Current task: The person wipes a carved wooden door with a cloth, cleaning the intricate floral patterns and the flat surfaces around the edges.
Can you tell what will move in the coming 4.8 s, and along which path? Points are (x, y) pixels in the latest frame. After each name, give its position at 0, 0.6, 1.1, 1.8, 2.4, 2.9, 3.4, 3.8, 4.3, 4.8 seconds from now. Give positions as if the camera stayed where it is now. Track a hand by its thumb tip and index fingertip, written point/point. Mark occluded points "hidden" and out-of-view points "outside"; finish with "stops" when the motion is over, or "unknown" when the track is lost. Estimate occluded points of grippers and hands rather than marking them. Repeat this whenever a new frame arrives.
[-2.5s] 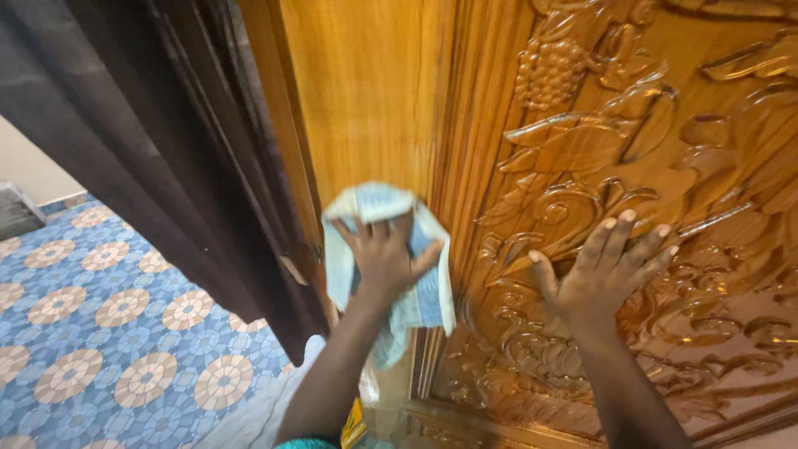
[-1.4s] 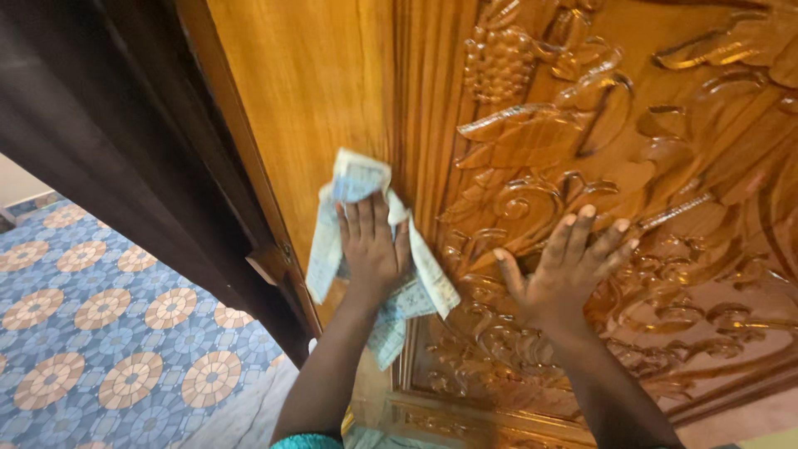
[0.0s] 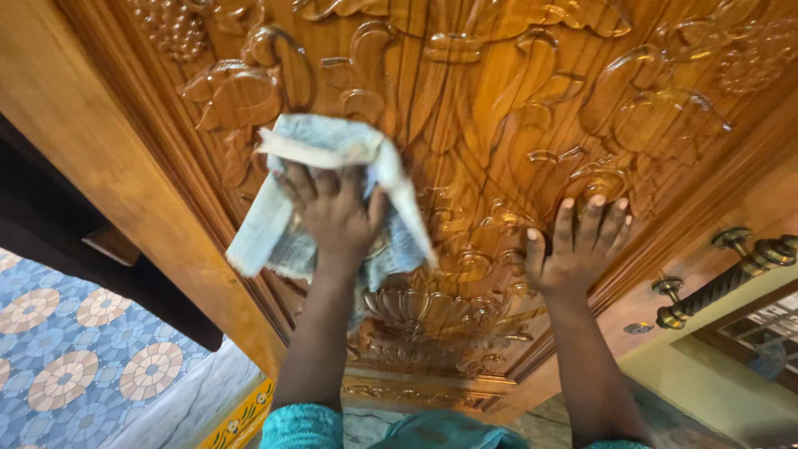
light blue patterned cloth: (330, 200) (568, 177) (483, 172) (634, 234) (583, 258) (439, 246) (369, 263) (474, 253) (512, 259) (336, 267)
left hand: (390, 179)/(359, 143) (604, 189)/(621, 158) (551, 176)/(549, 146) (672, 263)/(696, 228) (617, 278)/(623, 257) (486, 228)/(459, 194) (403, 244)/(389, 229) (537, 252)/(533, 232) (528, 272)/(532, 245) (365, 241)/(333, 229)
right hand: (534, 229)/(567, 197) (556, 243)/(612, 216) (603, 254)/(660, 227) (676, 293)/(716, 246) (673, 307)/(698, 244) (650, 289)/(665, 242) (608, 267)/(660, 243) (599, 265)/(654, 244) (606, 272)/(647, 247) (609, 269)/(653, 247)

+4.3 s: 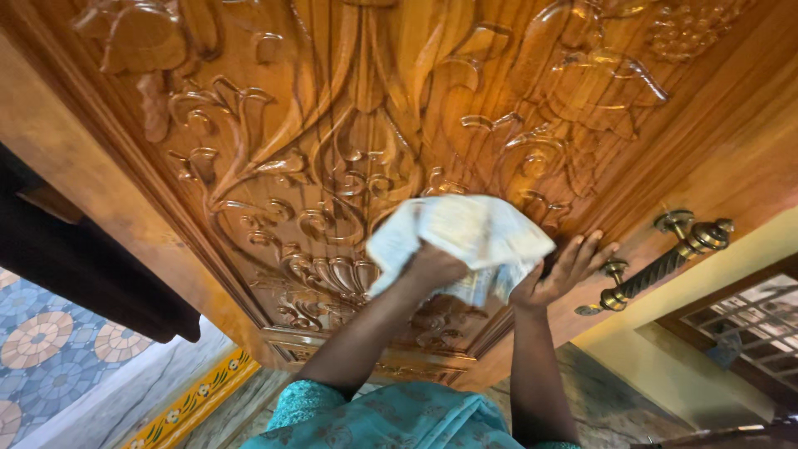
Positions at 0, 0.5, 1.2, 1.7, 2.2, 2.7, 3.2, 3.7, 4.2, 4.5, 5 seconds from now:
light blue patterned cloth: (459, 242) (280, 234) (441, 240) (336, 222) (337, 211) (443, 227) (283, 211) (291, 210) (406, 235) (395, 230) (262, 221)
left hand: (473, 257)/(479, 229) (313, 211)/(280, 195) (484, 246)/(466, 206) (360, 209)/(335, 183) (392, 205)/(377, 179) (475, 238)/(465, 199) (323, 200)/(310, 178) (356, 213)/(357, 181) (424, 248)/(433, 221) (415, 238)/(417, 212) (297, 205)/(281, 184)
right hand: (540, 259)/(579, 237) (544, 257)/(585, 239) (538, 256)/(588, 241) (502, 228)/(544, 203) (503, 230)/(544, 206) (513, 236)/(552, 203) (529, 231)/(562, 207) (519, 229)/(554, 204) (506, 234)/(538, 211) (503, 225)/(532, 201) (480, 209)/(507, 184)

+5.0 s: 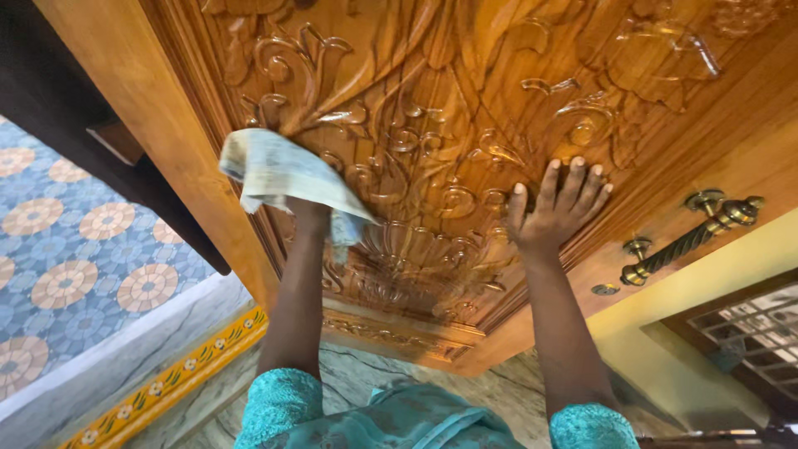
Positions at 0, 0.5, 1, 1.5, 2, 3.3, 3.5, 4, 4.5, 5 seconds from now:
light blue patterned cloth: (294, 182) (338, 175) (368, 174) (238, 148) (398, 180) (379, 173) (458, 195) (327, 156) (247, 139) (194, 133)
left hand: (330, 169)/(315, 146) (385, 165)/(372, 136) (396, 168)/(396, 134) (262, 137)/(234, 109) (440, 196)/(441, 158) (429, 188)/(418, 151) (493, 216)/(499, 174) (366, 158)/(343, 112) (273, 133)/(252, 105) (216, 115)/(197, 88)
right hand: (522, 186)/(556, 160) (466, 186)/(496, 162) (484, 175)/(516, 151) (494, 184)/(538, 163) (503, 185)/(566, 171) (520, 195)/(581, 182) (510, 193)/(582, 180) (519, 194)/(579, 182) (525, 198)/(583, 193) (364, 183)/(395, 156)

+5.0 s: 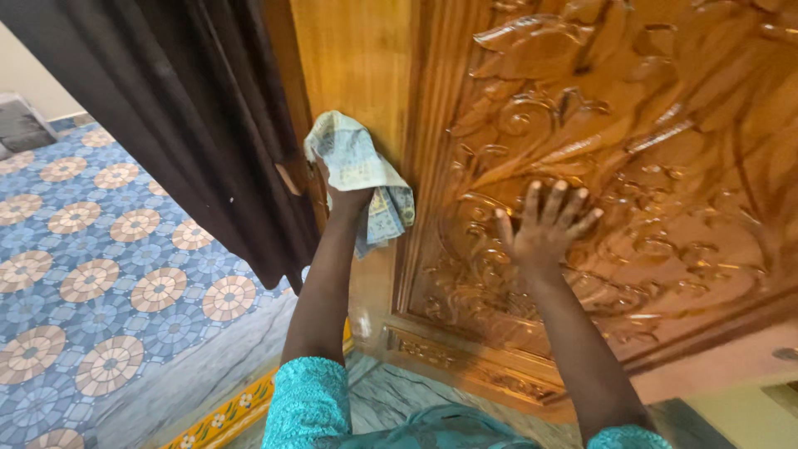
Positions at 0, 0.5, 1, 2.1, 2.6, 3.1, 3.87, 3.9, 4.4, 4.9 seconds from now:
light blue patterned cloth: (357, 172) (382, 157) (384, 217) (359, 167) (362, 232) (365, 194) (361, 176) (361, 183) (369, 233) (373, 218)
left hand: (376, 156)/(362, 134) (420, 160)/(414, 138) (416, 222)/(419, 196) (396, 171)/(379, 125) (398, 238)/(385, 204) (402, 199)/(371, 154) (409, 180)/(351, 123) (407, 185)/(351, 130) (407, 238)/(377, 199) (409, 214)/(395, 185)
right hand: (504, 212)/(544, 184) (498, 213)/(535, 188) (496, 211)/(532, 185) (492, 213)/(526, 188) (495, 214)/(531, 188) (499, 217)/(534, 192) (499, 222)/(535, 198) (499, 222)/(535, 198) (502, 215)/(536, 192) (505, 217)/(540, 193)

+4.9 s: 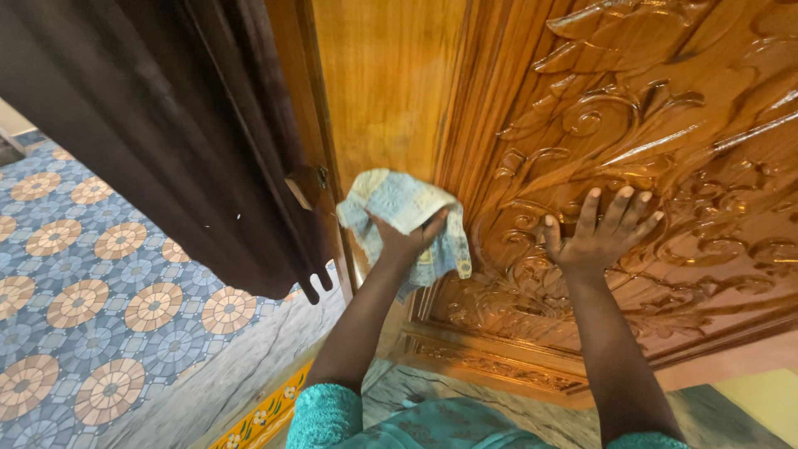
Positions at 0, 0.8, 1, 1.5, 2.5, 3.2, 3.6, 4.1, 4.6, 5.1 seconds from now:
light blue patterned cloth: (404, 224) (539, 205) (547, 202) (606, 205) outside outside outside outside outside (722, 295)
left hand: (444, 218)/(426, 187) (554, 221)/(565, 193) (565, 219)/(577, 190) (635, 223)/(647, 193) outside outside outside (790, 225)/outside (698, 233)/(712, 203) (686, 236)/(696, 206)
right hand: (553, 216)/(597, 189) (562, 230)/(605, 197) (563, 228)/(595, 197) (602, 246)/(616, 220) outside outside outside outside (773, 233)/outside (698, 276)/(722, 261)

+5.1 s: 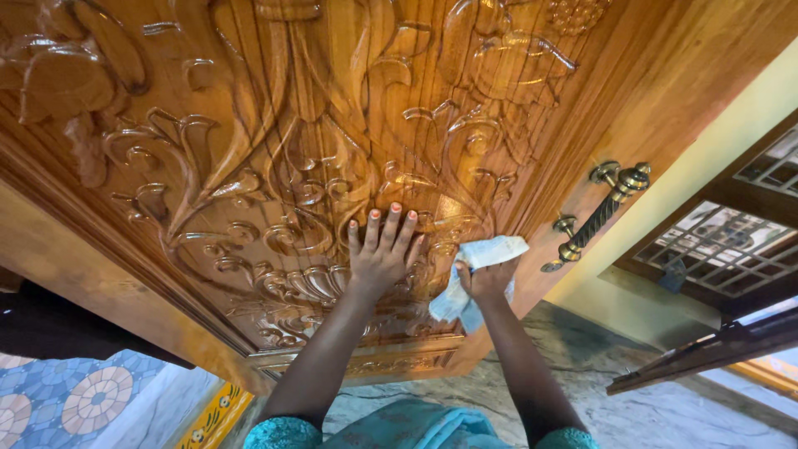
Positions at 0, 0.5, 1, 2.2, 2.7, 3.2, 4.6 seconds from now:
light blue patterned cloth: (476, 274) (504, 201) (492, 224) (488, 239) (518, 190) (479, 279) (447, 266)
left hand: (420, 236)/(411, 210) (409, 241)/(400, 215) (410, 244)/(399, 218) (398, 247)/(399, 221) (401, 249)/(399, 224) (400, 254)/(395, 229) (401, 261)/(398, 241)
right hand: (456, 263)/(472, 244) (465, 196)/(510, 153) (465, 209)/(494, 176) (453, 243)/(473, 202) (488, 184)/(525, 131) (455, 263)/(485, 233) (408, 255)/(422, 227)

